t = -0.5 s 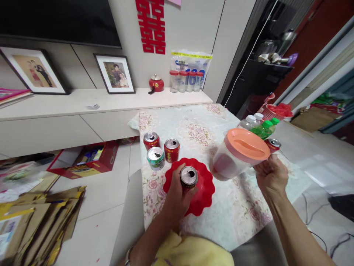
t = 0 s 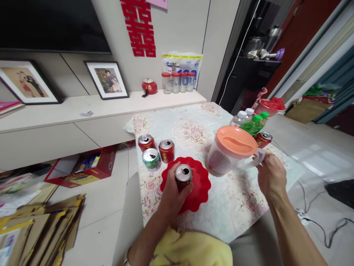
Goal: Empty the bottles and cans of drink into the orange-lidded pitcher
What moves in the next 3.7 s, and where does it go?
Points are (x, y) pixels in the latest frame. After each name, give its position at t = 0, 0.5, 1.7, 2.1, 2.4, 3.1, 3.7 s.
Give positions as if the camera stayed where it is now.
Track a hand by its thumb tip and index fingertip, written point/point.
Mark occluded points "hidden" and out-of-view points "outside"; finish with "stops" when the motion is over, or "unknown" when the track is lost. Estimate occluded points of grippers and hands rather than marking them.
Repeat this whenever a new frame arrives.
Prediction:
yellow towel: (194, 249) (184, 253) (237, 225) (208, 219) (208, 215) (206, 221) (206, 219)
left hand: (190, 183)/(179, 164) (193, 184)/(177, 162) (195, 188)/(184, 167) stops
right hand: (266, 153)/(260, 155) (205, 236)/(204, 234) (239, 212)/(241, 210) (195, 174)/(194, 179) (192, 173)/(190, 179) (196, 182)/(195, 189) (198, 178)/(193, 181)

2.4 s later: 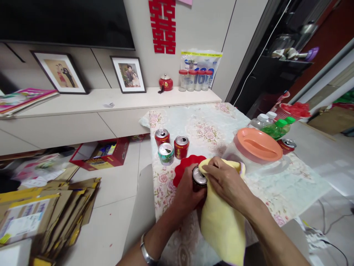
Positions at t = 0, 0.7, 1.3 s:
right hand: (208, 172)/(205, 177) (212, 181)/(210, 188) (214, 178)/(208, 180)

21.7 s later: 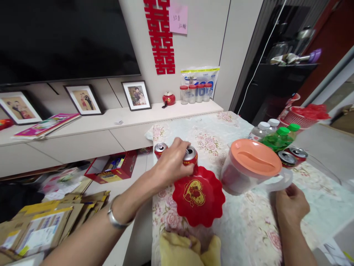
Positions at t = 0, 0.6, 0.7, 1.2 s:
red drink can: (190, 160) (197, 188) stops
left hand: (189, 165)/(191, 154) (198, 194)/(198, 175) (199, 194)/(197, 174) (199, 194)/(194, 173)
right hand: (277, 179)/(281, 182) (284, 184)/(279, 180) (282, 180)/(279, 181) (283, 179)/(297, 201)

